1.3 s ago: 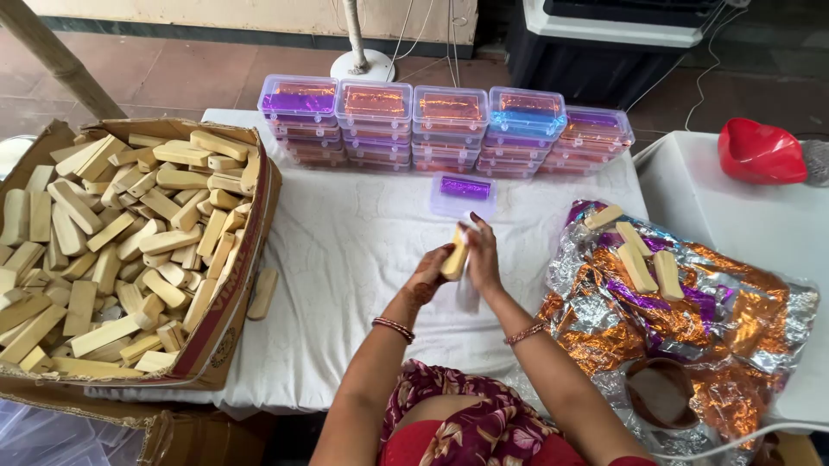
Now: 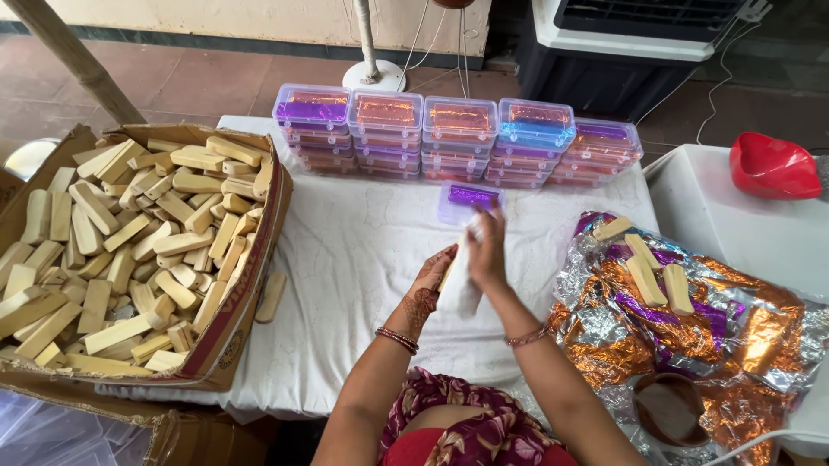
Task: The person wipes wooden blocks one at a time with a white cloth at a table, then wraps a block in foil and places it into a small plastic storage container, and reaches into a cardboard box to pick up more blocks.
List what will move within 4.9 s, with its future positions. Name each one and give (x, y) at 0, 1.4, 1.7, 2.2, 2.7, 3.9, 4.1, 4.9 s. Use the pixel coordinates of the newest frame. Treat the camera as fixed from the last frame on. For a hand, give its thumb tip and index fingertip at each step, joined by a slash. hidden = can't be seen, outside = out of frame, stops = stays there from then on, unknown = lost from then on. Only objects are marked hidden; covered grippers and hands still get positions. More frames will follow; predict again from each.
white wiping cloth: (464, 274) (448, 258) (463, 258) (447, 291) (493, 231) (481, 287) (462, 255) (461, 270)
pale wooden block: (447, 272) (462, 243) (453, 245) (439, 250) (466, 259) (430, 250) (443, 271) hidden
pale wooden block: hidden hidden hidden (448, 248) (469, 272) (463, 267) (505, 293) (505, 293)
left hand: (450, 251)/(463, 246) (422, 253)/(458, 248) (450, 256)/(463, 256) (431, 251)/(425, 234) (457, 266)/(471, 253) (424, 258)/(416, 256) (435, 266)/(438, 253) (464, 269)/(467, 265)
right hand: (467, 228)/(476, 203) (417, 282)/(425, 257) (445, 245)/(457, 231) (443, 275)/(461, 256) (487, 234)/(500, 216) (473, 267)/(477, 258) (458, 266)/(463, 246) (461, 262)/(462, 241)

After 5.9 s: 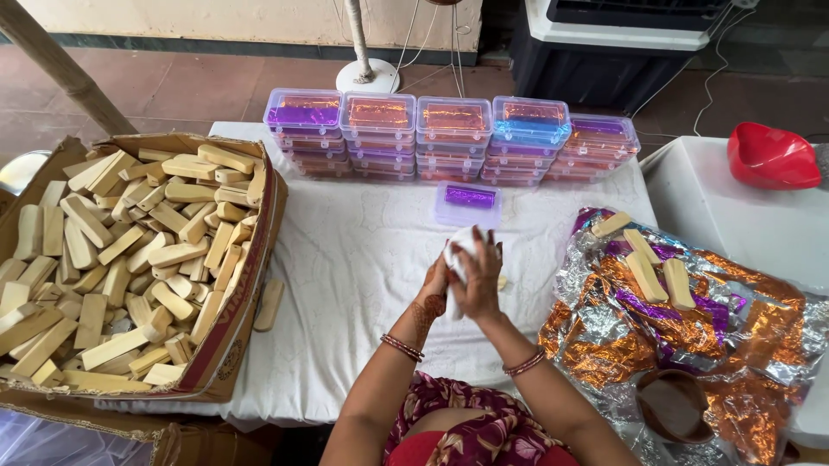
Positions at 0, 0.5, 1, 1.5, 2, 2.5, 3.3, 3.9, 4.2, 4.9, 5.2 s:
white wiping cloth: (460, 259) (456, 278) (449, 279) (489, 283) (457, 285) (471, 255) (450, 265) (479, 299) (485, 310) (479, 293) (475, 281)
pale wooden block: hidden hidden (476, 251) (428, 268) (427, 261) (460, 256) (437, 283) (446, 277) stops
pale wooden block: (501, 281) (501, 281) (501, 281) (469, 267) (440, 259) (468, 289) (444, 296) (453, 294) (457, 292) (451, 291) (446, 284)
left hand: (445, 248)/(463, 252) (457, 264)/(468, 266) (456, 257)/(468, 261) (419, 252)/(432, 253) (414, 251)/(433, 247) (462, 261)/(457, 237) (440, 291)/(434, 275) (430, 291)/(436, 287) (447, 301)/(438, 287) (440, 309)/(438, 287) (437, 301)/(431, 265)
right hand: (448, 265)/(453, 243) (447, 299)/(449, 270) (441, 285)/(443, 259) (480, 287)/(487, 261) (453, 284)/(454, 271) (471, 244)/(483, 219) (453, 274)/(452, 258) (469, 292)/(464, 264) (474, 296)/(469, 270) (473, 291)/(467, 279) (467, 260)/(474, 254)

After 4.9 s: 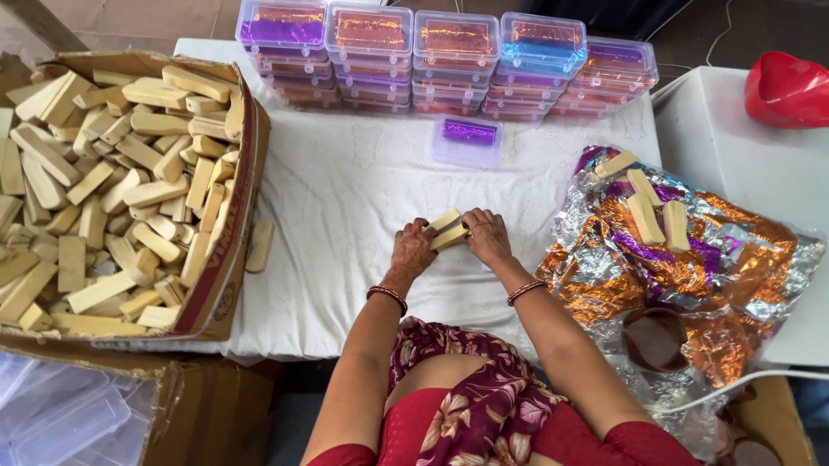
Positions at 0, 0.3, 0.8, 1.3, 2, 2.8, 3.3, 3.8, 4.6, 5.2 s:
white wiping cloth: (477, 238) (473, 227) (460, 221) (450, 213) (462, 210) (455, 214) (468, 208) (467, 209) (450, 204) (470, 207)
left hand: (436, 254)/(433, 232) (433, 247)/(427, 209) (430, 242)/(426, 215) stops
right hand: (470, 237)/(464, 224) (466, 204)/(474, 199) (452, 214)/(454, 196) (442, 221)/(445, 200) (451, 213)/(453, 201) (448, 208)/(442, 197) (467, 212)/(462, 201) (462, 221)/(456, 211) (447, 210)/(439, 206) (473, 213)/(462, 199)

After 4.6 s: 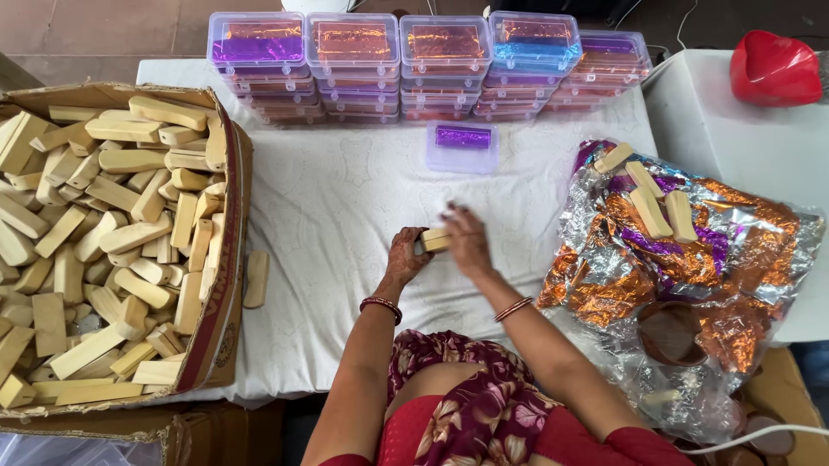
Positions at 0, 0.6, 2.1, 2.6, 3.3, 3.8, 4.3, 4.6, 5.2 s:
white wiping cloth: (451, 217) (471, 218) (467, 215) (447, 223) (421, 221) (468, 223) (428, 233) (463, 226) (459, 213)
pale wooden block: (435, 234) (445, 231) (442, 232) (429, 237) (460, 232) (442, 236) (439, 237) (438, 237) hidden
pale wooden block: (438, 245) (447, 241) (444, 242) (431, 247) (463, 242) (444, 246) (441, 246) (439, 246) hidden
left hand: (433, 255)/(427, 230) (432, 255)/(424, 229) (432, 257)/(426, 232) (429, 260)/(423, 234) (424, 262)/(418, 247) (431, 260)/(425, 234) (423, 262)/(417, 233) (432, 260)/(425, 233) (443, 223)/(462, 224)
right hand: (448, 224)/(439, 220) (475, 225)/(463, 211) (464, 225)/(465, 214) (439, 238)/(437, 225) (426, 235)/(409, 221) (465, 229)/(468, 218) (422, 251)/(422, 226) (449, 238)/(452, 220) (447, 239)/(444, 216)

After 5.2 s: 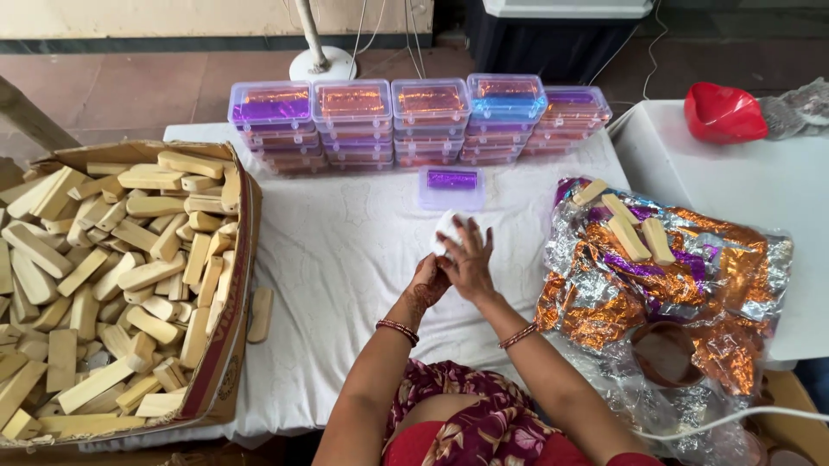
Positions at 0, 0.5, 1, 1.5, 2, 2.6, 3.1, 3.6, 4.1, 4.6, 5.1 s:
white wiping cloth: (447, 233) (437, 222) (438, 227) (442, 266) (460, 203) (446, 209) (457, 255) (418, 265) (421, 262) (441, 253) (469, 251)
pale wooden block: hidden hidden (469, 220) (411, 228) (433, 258) (434, 252) (421, 249) (451, 256) (455, 258) (428, 267) (437, 260)
pale wooden block: hidden hidden hidden (420, 231) (443, 263) (443, 262) (429, 257) (455, 265) (458, 267) (432, 276) (441, 270)
left hand: (436, 249)/(454, 250) (429, 246)/(444, 243) (434, 234)/(451, 236) (403, 217)/(405, 211) (428, 237)/(439, 229) (427, 241)/(433, 227) (419, 250)/(411, 225) (424, 283)/(410, 263) (432, 290)/(415, 268) stops
right hand: (438, 257)/(434, 236) (417, 250)/(419, 228) (424, 255)/(426, 229) (432, 246)/(430, 240) (487, 170)/(476, 173) (447, 210)/(446, 197) (445, 271)/(447, 244) (427, 283)/(415, 261) (442, 273)/(419, 261) (438, 262)/(433, 245) (477, 259)/(465, 240)

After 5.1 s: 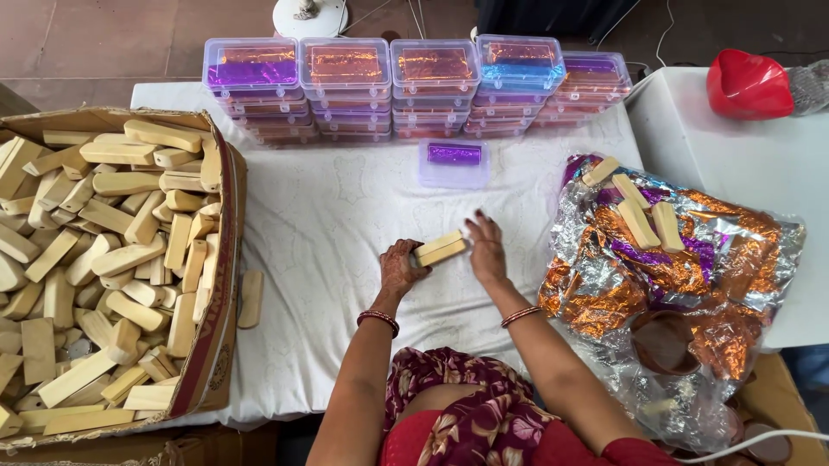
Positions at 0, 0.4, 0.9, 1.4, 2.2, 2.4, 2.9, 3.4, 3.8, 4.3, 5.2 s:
white wiping cloth: (471, 233) (449, 241) (422, 249) (408, 244) (423, 253) (441, 243) (415, 258) (456, 242) (426, 252) (442, 251) (467, 242)
pale wooden block: (438, 242) (426, 248) (441, 243) (455, 240) (428, 249) (421, 252) (425, 251) (429, 250) (424, 251) (418, 252) (444, 239)
pale wooden block: (442, 252) (430, 257) (444, 252) (457, 249) (432, 258) (425, 261) (429, 260) (433, 259) (427, 260) (421, 261) (449, 244)
left hand: (431, 272)/(420, 246) (429, 273)/(416, 248) (422, 273)/(409, 249) (421, 270)/(411, 258) (422, 279)/(411, 248) (427, 273)/(415, 248) (422, 275)/(408, 248) (426, 273)/(416, 248) (423, 277)/(412, 249) (425, 273)/(413, 249) (441, 251)/(436, 233)
right hand: (480, 243)/(468, 221) (465, 253)/(439, 238) (417, 258)/(412, 239) (411, 255)/(404, 238) (416, 262)/(418, 237) (440, 251)/(443, 234) (414, 260)/(412, 242) (457, 237)/(455, 226) (420, 257)/(422, 242) (444, 248)/(436, 230) (472, 247)/(471, 237)

